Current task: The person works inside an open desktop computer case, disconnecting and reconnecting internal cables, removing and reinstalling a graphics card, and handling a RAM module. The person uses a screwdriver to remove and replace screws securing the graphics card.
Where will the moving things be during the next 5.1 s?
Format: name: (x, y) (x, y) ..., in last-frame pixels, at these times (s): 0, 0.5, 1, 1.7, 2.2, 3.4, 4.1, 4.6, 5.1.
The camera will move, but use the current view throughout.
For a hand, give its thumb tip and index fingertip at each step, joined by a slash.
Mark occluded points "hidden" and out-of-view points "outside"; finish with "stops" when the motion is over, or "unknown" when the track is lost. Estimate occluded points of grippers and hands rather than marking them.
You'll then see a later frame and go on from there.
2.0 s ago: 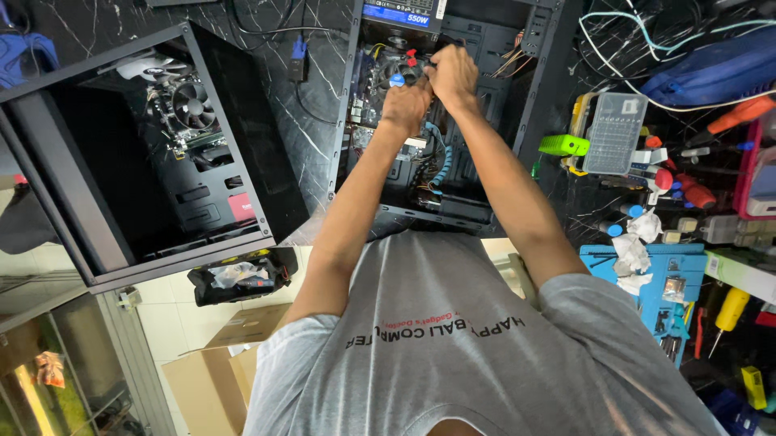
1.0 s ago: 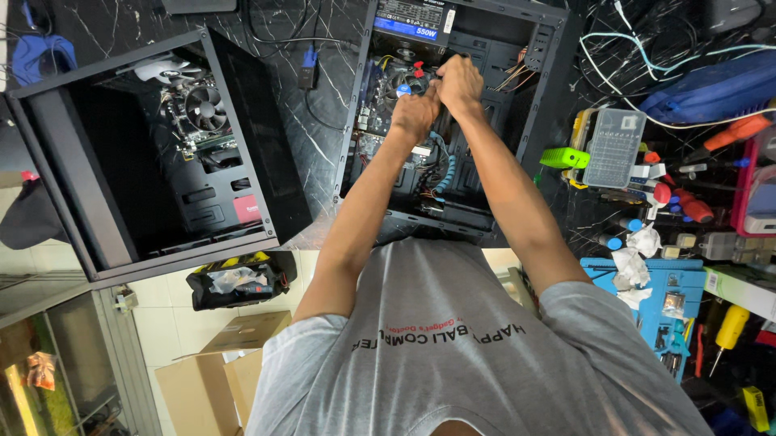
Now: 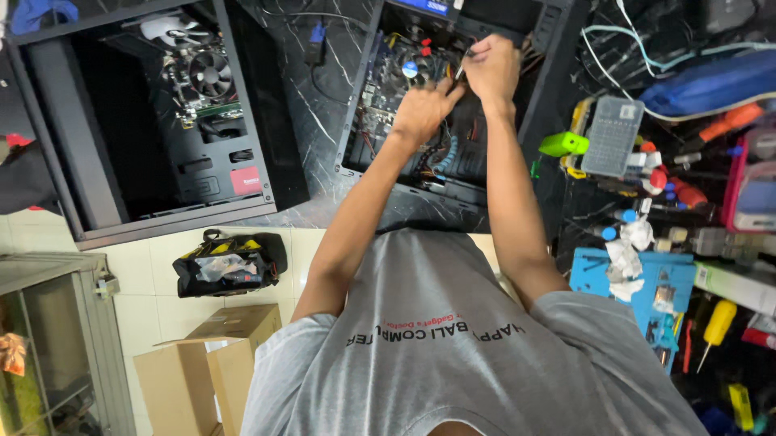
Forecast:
black RAM module with white label: (462, 67) (523, 124) (539, 244) (564, 280) (574, 251) (582, 238) stops
red handled screwdriver: (687, 193) (687, 193) hidden hidden hidden hidden (705, 195) (704, 189) (703, 183)
left hand: (436, 115)/(467, 91) (478, 144)/(476, 135) (521, 236)/(515, 237) (576, 284)/(582, 285) (590, 273)/(582, 263) (585, 256)/(581, 251) (669, 199)/(696, 178) (651, 189)/(698, 154) (684, 197)/(700, 158)
right hand: (465, 58)/(469, 51) (552, 147)/(564, 152) (539, 275)/(541, 282) (561, 309)/(559, 311) (581, 275)/(574, 273) (579, 270)/(582, 268) (672, 205)/(705, 186) (692, 184)/(699, 176) (673, 182)/(690, 185)

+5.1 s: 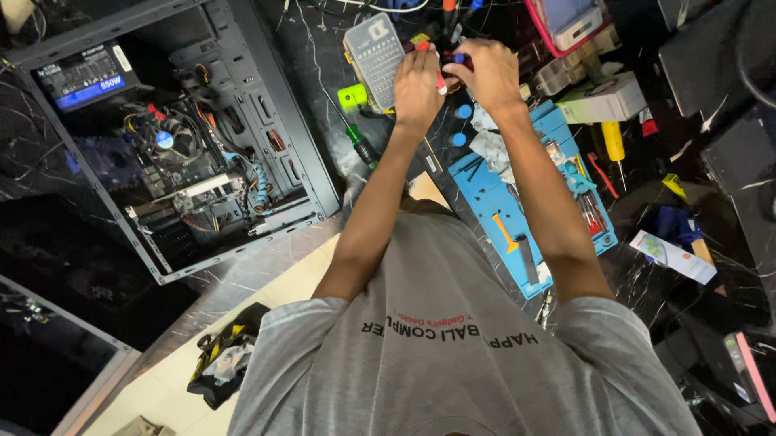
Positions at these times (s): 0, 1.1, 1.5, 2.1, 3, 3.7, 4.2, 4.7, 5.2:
red handled screwdriver: (458, 57) (473, 62) (473, 62) (473, 61) (470, 63) (467, 61) (476, 65) (474, 59) (478, 63)
left hand: (461, 77)/(440, 36) (473, 77)/(441, 38) (468, 79)/(443, 41) (471, 79)/(442, 37) (427, 99)/(431, 54) (468, 91)/(465, 31) (474, 72)/(474, 59) (470, 86)/(467, 56) (374, 138)/(353, 130)
right hand: (442, 70)/(457, 62) (459, 77)/(479, 59) (454, 67)/(462, 60) (462, 61)/(464, 47) (453, 87)/(470, 56) (450, 58)/(457, 50) (475, 80)/(481, 57) (480, 72)/(483, 54) (394, 153)/(392, 140)

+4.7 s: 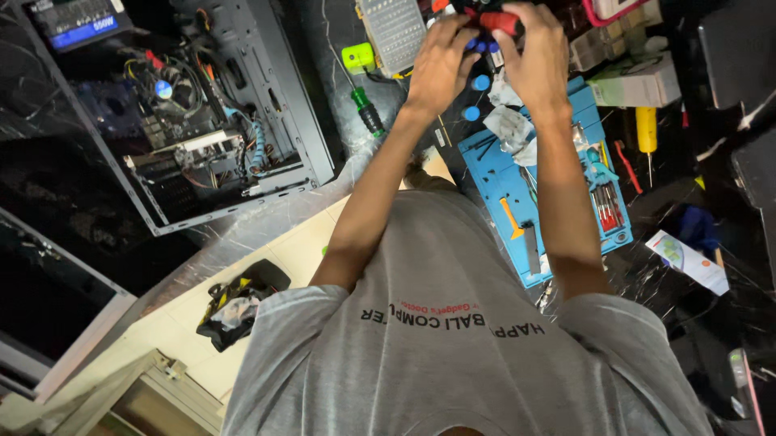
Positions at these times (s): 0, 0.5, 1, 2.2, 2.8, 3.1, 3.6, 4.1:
green and black handled screwdriver: (360, 99) (359, 106) (359, 112) (371, 116) (260, 129) (211, 112) (218, 115) (210, 117)
left hand: (487, 54)/(486, 18) (380, 105)/(358, 95) (383, 115)/(352, 104) (379, 128)/(373, 112) (234, 152)/(233, 142) (266, 168)/(252, 143) (263, 176)/(254, 143) (258, 167)/(247, 144)
right hand: (500, 38)/(505, 16) (396, 124)/(395, 109) (377, 135)/(380, 114) (392, 137)/(382, 112) (271, 146)/(276, 128) (231, 137)/(233, 128) (236, 144)/(233, 123) (228, 143)/(231, 132)

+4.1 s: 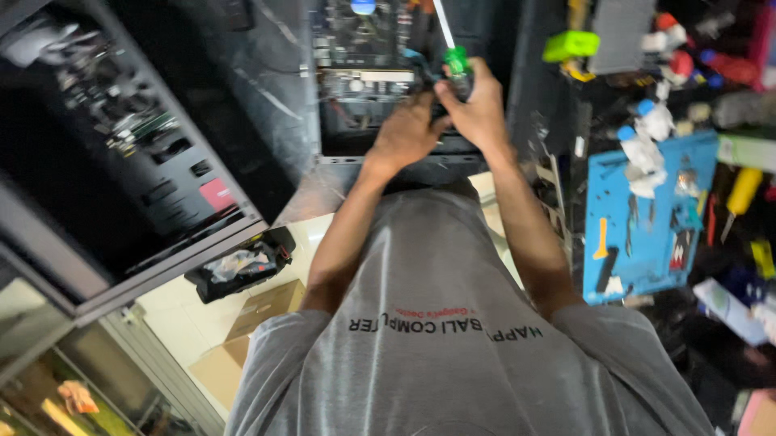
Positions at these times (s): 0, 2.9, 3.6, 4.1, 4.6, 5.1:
green and black handled screwdriver: (455, 58) (589, 80) stops

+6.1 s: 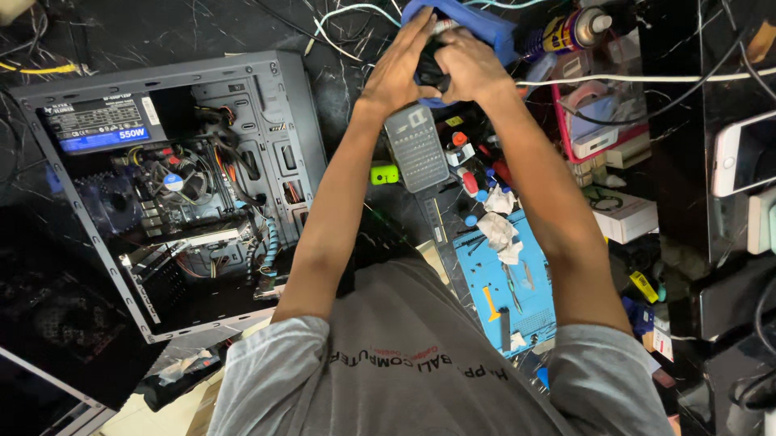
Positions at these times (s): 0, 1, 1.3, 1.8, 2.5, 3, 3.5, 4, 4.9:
blue zippered pouch: (458, 48) (459, 53) (453, 51) (456, 55) (455, 57) (455, 54) (454, 57) (444, 62) (444, 62)
stack of green RAM modules: hidden hidden hidden hidden hidden hidden hidden (430, 32) (259, 276)
left hand: (452, 101)/(450, 2) (451, 107)/(442, 2) (449, 107)/(439, 3) (447, 109)/(439, 13) (446, 104)/(427, 24) (446, 106)/(431, 17) (452, 106)/(444, 19) (435, 42)/(432, 23) (245, 279)/(251, 256)
right hand: (445, 106)/(445, 83) (444, 60)/(425, 49) (439, 63)/(443, 70) (431, 66)/(436, 66) (436, 43)/(428, 48) (441, 46)/(436, 52) (439, 50)/(433, 46) (443, 27)/(433, 24) (271, 298)/(269, 270)

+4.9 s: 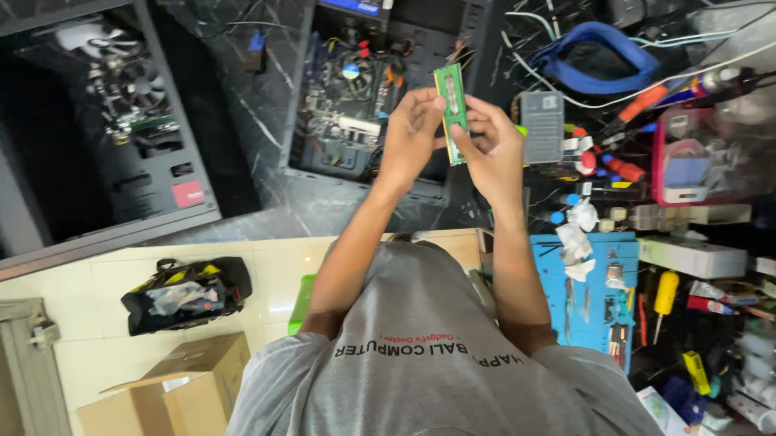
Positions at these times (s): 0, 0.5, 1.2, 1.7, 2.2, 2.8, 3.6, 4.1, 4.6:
stack of green RAM modules: (452, 113) (352, 140) (394, 124) (401, 113) (400, 115) (399, 112) (394, 101) (409, 106) (409, 107)
left hand: (444, 108)/(445, 103) (357, 142)/(355, 110) (388, 127)/(394, 87) (401, 113)/(401, 71) (395, 111)/(403, 72) (391, 107)/(401, 72) (389, 98)/(416, 81) (393, 106)/(398, 70) (399, 109)/(397, 67)
right hand: (454, 133)/(470, 104) (358, 170)/(364, 141) (400, 148)/(407, 122) (404, 136)/(412, 114) (405, 136)/(412, 115) (409, 131)/(411, 109) (396, 127)/(410, 106) (424, 127)/(427, 110) (424, 126)/(426, 110)

